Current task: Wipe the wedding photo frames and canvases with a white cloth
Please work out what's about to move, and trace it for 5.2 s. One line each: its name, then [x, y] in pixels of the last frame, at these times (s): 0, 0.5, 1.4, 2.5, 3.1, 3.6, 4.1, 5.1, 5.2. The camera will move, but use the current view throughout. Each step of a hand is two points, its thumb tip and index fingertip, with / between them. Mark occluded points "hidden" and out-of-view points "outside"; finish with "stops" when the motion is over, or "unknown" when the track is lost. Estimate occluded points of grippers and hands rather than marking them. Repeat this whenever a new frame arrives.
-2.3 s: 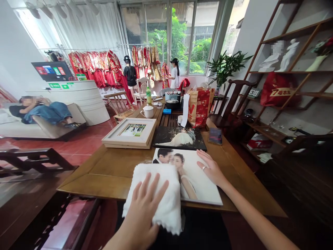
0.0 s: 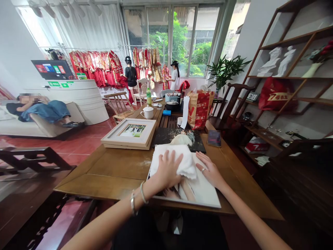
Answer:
white cloth: [173, 161] [177, 196] [188, 206] [181, 201] [180, 187] [177, 164] [170, 188] [163, 184] [164, 199]
left hand: [179, 175]/[182, 155] [186, 227]/[190, 184] [200, 228]/[200, 191] [189, 234]/[194, 188] [188, 214]/[190, 177] [185, 180]/[185, 157] [172, 212]/[183, 178] [160, 205]/[177, 176] [158, 222]/[178, 187]

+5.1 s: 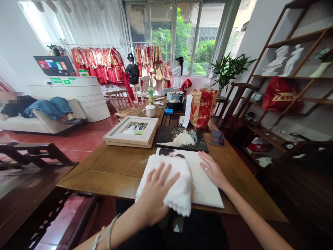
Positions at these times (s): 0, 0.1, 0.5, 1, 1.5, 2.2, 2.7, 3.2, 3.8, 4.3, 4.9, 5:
white cloth: [165, 183] [167, 198] [168, 158] [163, 176] [171, 159] [183, 186] [179, 162] [183, 175] [181, 169] [183, 162] [190, 192] [192, 195]
left hand: [162, 203]/[180, 175] [160, 220]/[181, 186] [171, 170]/[178, 152] [160, 196]/[175, 169] [174, 172]/[181, 154] [189, 212]/[196, 178] [186, 179]/[188, 157] [186, 196]/[195, 169] [189, 190]/[192, 163] [190, 181]/[194, 159] [200, 219]/[201, 181] [204, 224]/[204, 185]

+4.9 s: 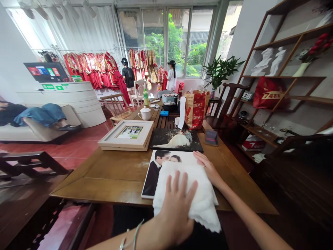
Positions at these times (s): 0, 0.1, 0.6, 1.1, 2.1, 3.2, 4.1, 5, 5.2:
white cloth: [185, 192] [187, 195] [183, 166] [183, 184] [176, 170] [168, 158] [167, 160] [162, 160] [162, 159]
left hand: [195, 218]/[196, 181] [200, 222]/[199, 184] [192, 182]/[190, 158] [191, 209]/[193, 175] [182, 186]/[186, 162] [172, 170]/[176, 152] [172, 173]/[176, 155] [164, 172]/[171, 155] [163, 169]/[170, 153]

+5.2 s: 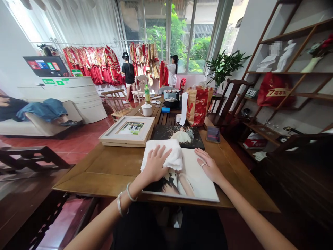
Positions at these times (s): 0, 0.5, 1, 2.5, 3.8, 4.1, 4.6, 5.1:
white cloth: [162, 156] [167, 191] [180, 161] [182, 175] [168, 162] [176, 184] [166, 170] [117, 171]
left hand: [164, 165]/[171, 150] [161, 218]/[180, 182] [188, 176]/[190, 154] [191, 196]/[193, 166] [173, 177]/[179, 155] [185, 208]/[190, 174] [167, 186]/[178, 161] [127, 191]/[137, 170]

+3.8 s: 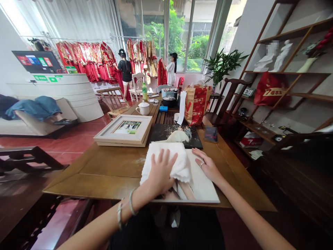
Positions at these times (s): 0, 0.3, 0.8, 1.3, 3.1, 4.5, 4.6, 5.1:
white cloth: [166, 162] [174, 186] [163, 172] [112, 173] stops
white wedding portrait canvas with yellow stand: [181, 174] [180, 177] [181, 174] [179, 174] [248, 135] [179, 172] stops
left hand: [171, 178]/[177, 155] [183, 209]/[188, 175] [164, 187]/[175, 162] [122, 194]/[133, 172] [172, 171]/[168, 159] [163, 171]/[154, 159] [164, 172]/[153, 159] [137, 183]/[146, 163]
right hand: [195, 158]/[191, 151] [196, 160]/[190, 152] [196, 158]/[192, 150] [197, 159]/[194, 151] [249, 173]/[279, 154] [194, 174]/[201, 159] [192, 173]/[203, 158] [196, 165]/[195, 156]

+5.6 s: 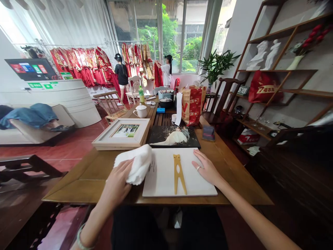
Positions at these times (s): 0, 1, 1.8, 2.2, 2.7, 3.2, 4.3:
white cloth: [133, 164] [156, 171] [161, 178] [159, 159] [164, 176] [169, 169] [196, 202]
left hand: [129, 180]/[141, 161] [159, 182]/[169, 161] [161, 195]/[171, 168] [163, 169]/[167, 151] [165, 195]/[177, 170] [174, 185]/[181, 161] [214, 233]/[207, 189]
right hand: [193, 161]/[192, 152] [193, 161]/[191, 152] [193, 161]/[191, 152] [193, 161]/[192, 152] [193, 161]/[191, 151] [195, 159]/[191, 152] [199, 156]/[193, 152]

